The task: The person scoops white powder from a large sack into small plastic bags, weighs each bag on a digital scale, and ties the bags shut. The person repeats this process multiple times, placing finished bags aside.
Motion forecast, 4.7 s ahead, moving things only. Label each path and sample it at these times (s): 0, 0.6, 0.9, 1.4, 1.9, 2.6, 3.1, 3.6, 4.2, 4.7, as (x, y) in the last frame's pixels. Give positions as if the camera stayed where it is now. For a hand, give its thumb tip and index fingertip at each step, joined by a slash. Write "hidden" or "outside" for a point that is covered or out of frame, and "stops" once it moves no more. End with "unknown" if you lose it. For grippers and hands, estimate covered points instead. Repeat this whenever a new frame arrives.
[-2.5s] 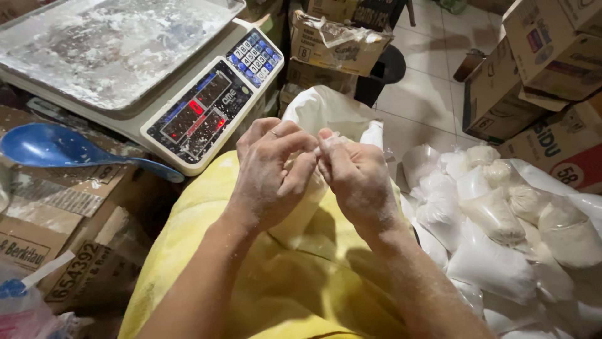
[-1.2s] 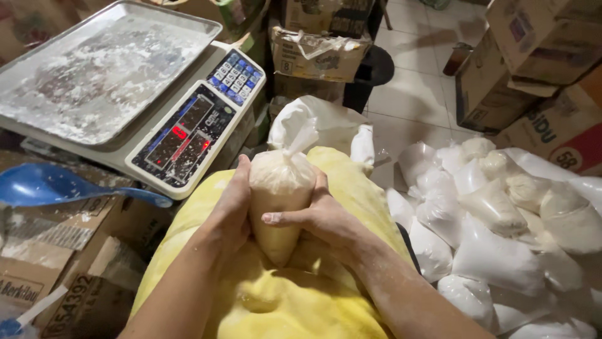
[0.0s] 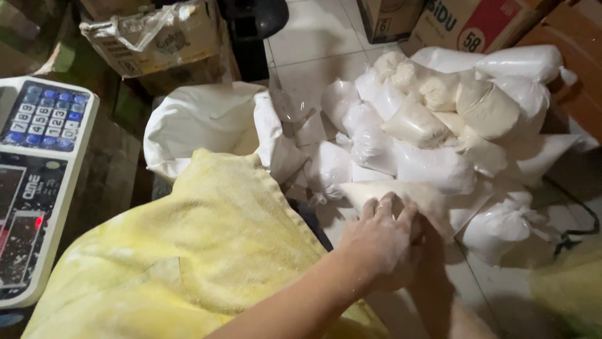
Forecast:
full knotted plastic bag of flour: (404, 198) (498, 84) (483, 77) (483, 77) (483, 77) (483, 77) hidden hidden hidden hidden
left hand: (416, 254)/(406, 205) (439, 223)/(421, 183) (432, 227)/(413, 185) (422, 226)/(404, 196) (386, 215)/(365, 210) (213, 214)/(235, 233) (63, 281)/(114, 276) outside outside outside
right hand: (425, 200)/(406, 192) (567, 53)/(558, 54) (501, 121)/(493, 123) (495, 128)/(486, 130) (461, 136)/(456, 135) (356, 119)/(339, 126) (137, 141)/(137, 178) outside outside outside

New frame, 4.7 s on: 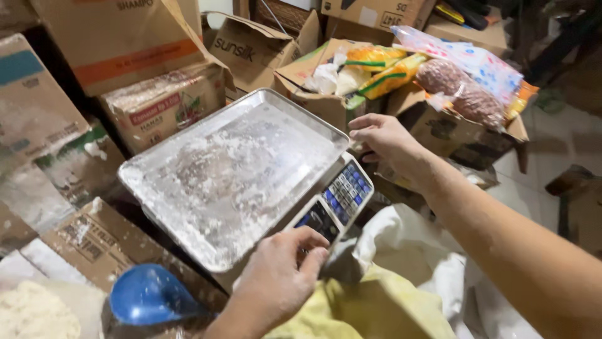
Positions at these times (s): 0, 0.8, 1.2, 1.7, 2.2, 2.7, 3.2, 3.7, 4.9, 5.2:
small partly filled plastic bag of flour: (349, 80) (344, 81) (350, 82) (346, 86) (360, 66) (359, 131) (362, 269) outside outside outside
left hand: (322, 250)/(323, 242) (309, 176)/(303, 166) (297, 175)/(295, 163) (297, 179)/(292, 162) (301, 180)/(292, 154) (315, 179)/(311, 166) (362, 239)/(343, 216) (378, 338)/(358, 305) outside outside
right hand: (352, 135)/(349, 127) (349, 91)/(349, 77) (355, 95)/(359, 88) (353, 91)/(355, 83) (367, 59)/(368, 55) (376, 131)/(373, 123) (378, 289)/(375, 271) outside outside outside

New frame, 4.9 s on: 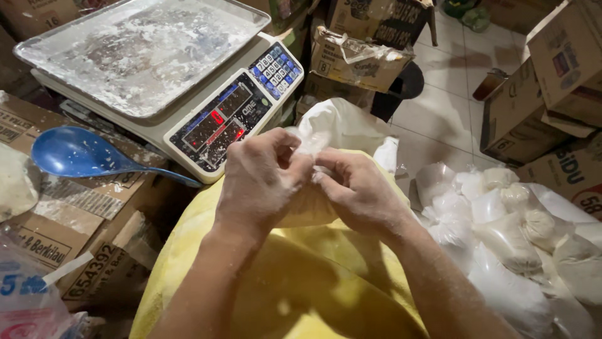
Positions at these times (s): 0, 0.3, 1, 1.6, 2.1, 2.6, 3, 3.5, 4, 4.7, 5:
small partly filled plastic bag of flour: (309, 196) (312, 203) (307, 212) (306, 226) (287, 232) (296, 236) (305, 232) (293, 217) (291, 231) (310, 219) (301, 218)
left hand: (306, 153)/(302, 150) (307, 148)/(292, 159) (301, 164)/(280, 153) (294, 169)/(289, 174) (290, 166)/(284, 189) (313, 190)/(294, 183) (296, 176)/(295, 174) (286, 151)/(300, 177) (296, 171)/(291, 200) (304, 159)/(311, 151) (293, 161)/(288, 179)
right hand: (315, 175)/(304, 177) (315, 168)/(296, 169) (297, 179)/(295, 193) (307, 188)/(297, 188) (293, 195)/(297, 174) (309, 200)/(300, 181) (305, 195)/(323, 164) (304, 188)/(298, 162) (298, 196)/(295, 184) (320, 177)/(338, 157) (308, 190)/(298, 160)

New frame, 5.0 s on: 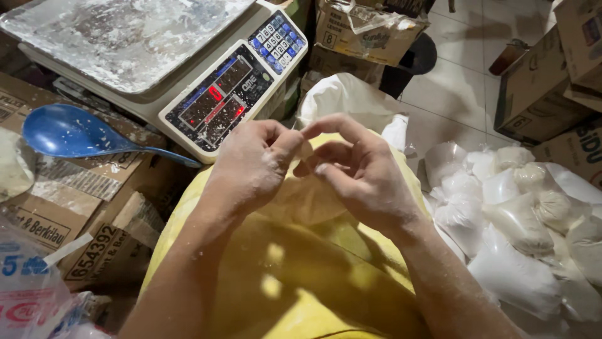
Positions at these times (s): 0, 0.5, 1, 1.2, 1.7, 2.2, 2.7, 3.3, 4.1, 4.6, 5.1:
small partly filled plastic bag of flour: (309, 196) (304, 205) (304, 205) (306, 202) (305, 201) (301, 207) (309, 200) (301, 215) (294, 212) (304, 210) (297, 210)
left hand: (301, 135)/(295, 155) (312, 151)/(312, 179) (306, 152)/(289, 135) (307, 158)/(293, 164) (298, 154)/(289, 170) (300, 158)/(286, 166) (304, 153)/(288, 158) (298, 156)/(291, 179) (306, 164)/(297, 172) (306, 164)/(292, 175) (309, 159)/(300, 171)
right hand: (317, 166)/(307, 134) (318, 176)/(313, 167) (316, 175)/(324, 162) (317, 173)/(318, 158) (313, 170)/(309, 154) (300, 174)/(299, 167) (324, 156)/(314, 161) (301, 179)/(310, 170) (310, 168)/(309, 169) (315, 168)/(312, 162) (311, 168)/(319, 167)

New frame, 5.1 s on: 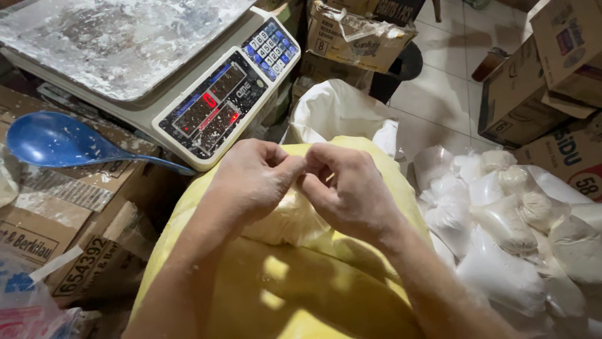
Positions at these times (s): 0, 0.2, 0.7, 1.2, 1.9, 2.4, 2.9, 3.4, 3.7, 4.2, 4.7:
small partly filled plastic bag of flour: (290, 218) (295, 217) (296, 218) (302, 204) (326, 168) (315, 179) (320, 167) (320, 132) (335, 141) (355, 124) (329, 131)
left hand: (300, 166)/(291, 179) (299, 164)/(288, 169) (299, 162)/(285, 177) (299, 149)/(294, 161) (314, 148)/(325, 135) (332, 129)/(329, 111) (348, 173)/(329, 151) (269, 110)/(275, 96) (310, 85)/(331, 104) (366, 106)/(352, 131) (301, 94)/(319, 104)
right hand: (302, 176)/(310, 174) (315, 175)/(318, 180) (307, 187)/(314, 188) (316, 176)/(321, 178) (380, 91)/(377, 79) (364, 113)/(362, 102) (410, 97)/(399, 73) (446, 87)/(448, 71) (407, 105)/(402, 88) (376, 109)/(374, 93) (403, 98)/(370, 99)

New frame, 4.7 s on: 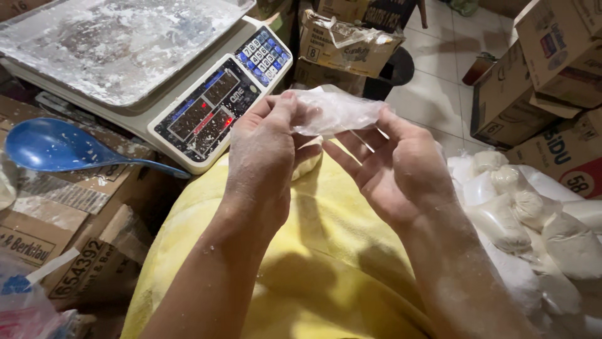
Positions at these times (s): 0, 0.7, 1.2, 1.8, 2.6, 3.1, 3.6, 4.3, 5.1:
small partly filled plastic bag of flour: (318, 132) (294, 136) (311, 142) (298, 146) (254, 123) (210, 160) (191, 192) (188, 178) (204, 187)
translucent plastic scoop with flour: (7, 181) (7, 181) (7, 181) (7, 181) (7, 181) (7, 181) (7, 181) outside outside
left hand: (290, 97)/(307, 106) (250, 88)/(259, 91) (313, 122)/(312, 127) (262, 90)/(282, 109) (213, 84)/(238, 59) (158, 125)/(178, 88) (119, 148)/(125, 137) (151, 177)/(159, 158) (161, 173)/(175, 139)
right hand: (386, 99)/(357, 100) (355, 90)/(333, 96) (355, 104)/(330, 104) (346, 120)/(324, 125) (285, 116)/(266, 62) (183, 76)/(163, 46) outside/(6, 140) outside/(7, 140) outside

